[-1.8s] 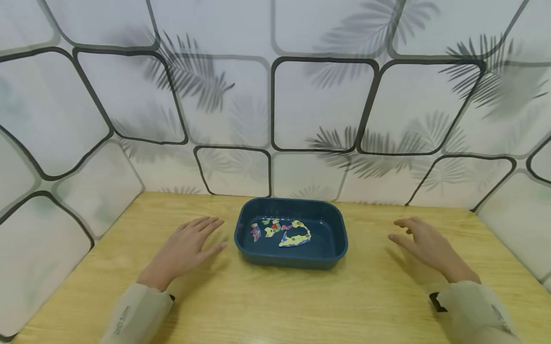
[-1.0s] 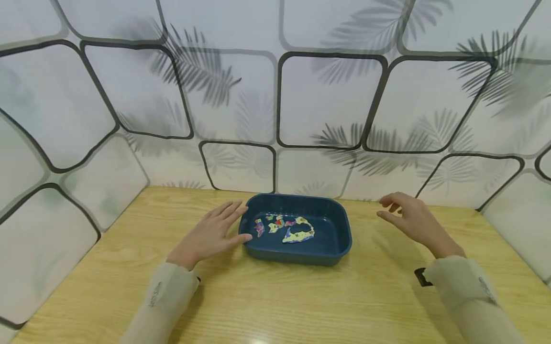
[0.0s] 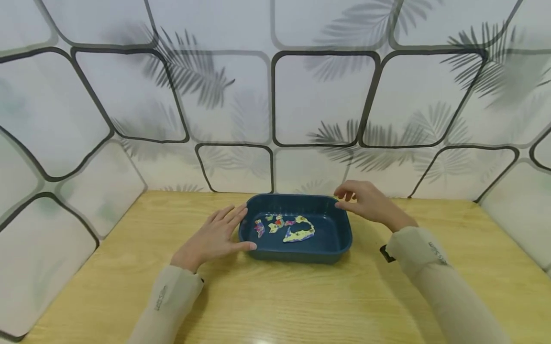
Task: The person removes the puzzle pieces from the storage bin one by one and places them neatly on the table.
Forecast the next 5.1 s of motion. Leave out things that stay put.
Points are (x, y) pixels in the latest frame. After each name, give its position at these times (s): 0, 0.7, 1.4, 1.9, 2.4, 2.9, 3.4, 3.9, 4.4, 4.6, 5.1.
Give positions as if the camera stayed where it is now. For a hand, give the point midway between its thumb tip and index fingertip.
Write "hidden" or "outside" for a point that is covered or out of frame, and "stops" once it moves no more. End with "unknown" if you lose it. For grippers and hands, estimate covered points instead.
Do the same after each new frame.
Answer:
right hand: (336, 201) (318, 209) (309, 217) (308, 220) (307, 219) (306, 217) stops

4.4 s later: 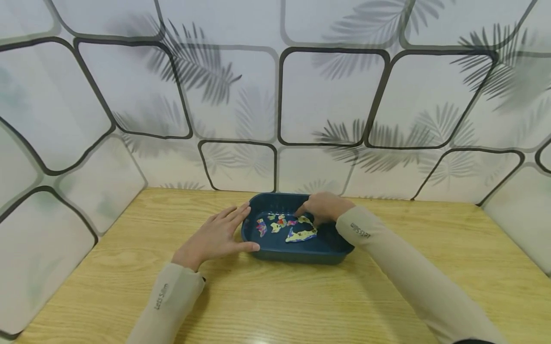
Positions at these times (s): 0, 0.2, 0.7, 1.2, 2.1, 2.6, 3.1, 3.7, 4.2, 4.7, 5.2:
small curved yellow puzzle piece: (306, 220) (306, 220) (308, 217) (316, 206) (341, 207) (356, 213) (375, 218) (374, 228) (369, 228) stops
right hand: (304, 221) (304, 222) (306, 220) (314, 208) (338, 210) (355, 216) (372, 221) (372, 229) (368, 227) (367, 218) (340, 205)

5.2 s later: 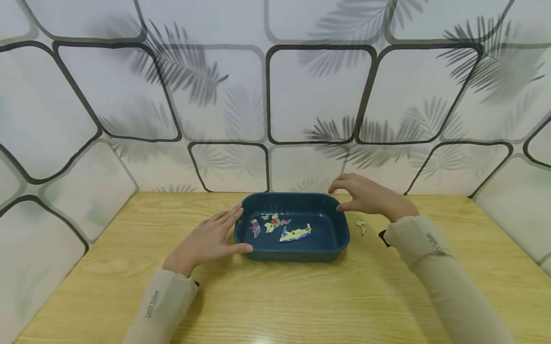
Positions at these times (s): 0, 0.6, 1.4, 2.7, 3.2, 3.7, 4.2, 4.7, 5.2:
right hand: (333, 202) (311, 210) (310, 225) (295, 219) (289, 228) (291, 236) (292, 235) (289, 229) (287, 225)

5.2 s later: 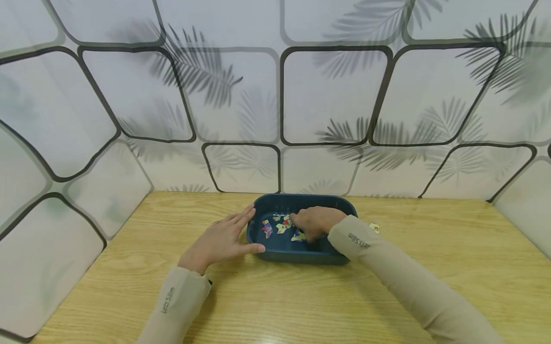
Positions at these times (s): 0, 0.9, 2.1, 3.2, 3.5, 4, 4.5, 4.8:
large yellow and blue puzzle piece: (303, 236) (301, 215) (327, 208) (364, 208) (375, 213) (385, 219) (394, 226) (394, 234)
right hand: (298, 226) (303, 212) (328, 207) (365, 208) (374, 212) (382, 217) (394, 222) (388, 227)

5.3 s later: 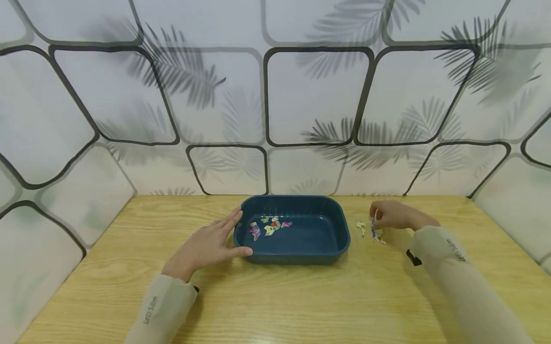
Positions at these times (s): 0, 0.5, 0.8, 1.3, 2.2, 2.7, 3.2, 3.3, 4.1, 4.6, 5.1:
right hand: (371, 222) (377, 222) (373, 220) (360, 203) (321, 194) (306, 204) (294, 210) (291, 211) (287, 224) stops

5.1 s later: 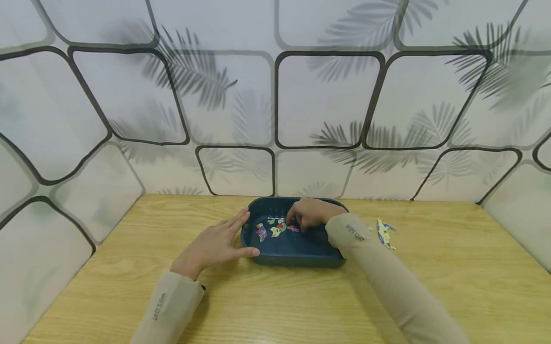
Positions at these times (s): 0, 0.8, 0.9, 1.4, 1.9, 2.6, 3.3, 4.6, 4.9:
small pink puzzle piece: (294, 228) (294, 229) (294, 228) (294, 228) (292, 227) (294, 216) (310, 207) (338, 221) (343, 219)
right hand: (294, 227) (294, 229) (293, 229) (293, 230) (291, 228) (296, 219) (311, 210) (337, 223) (343, 223)

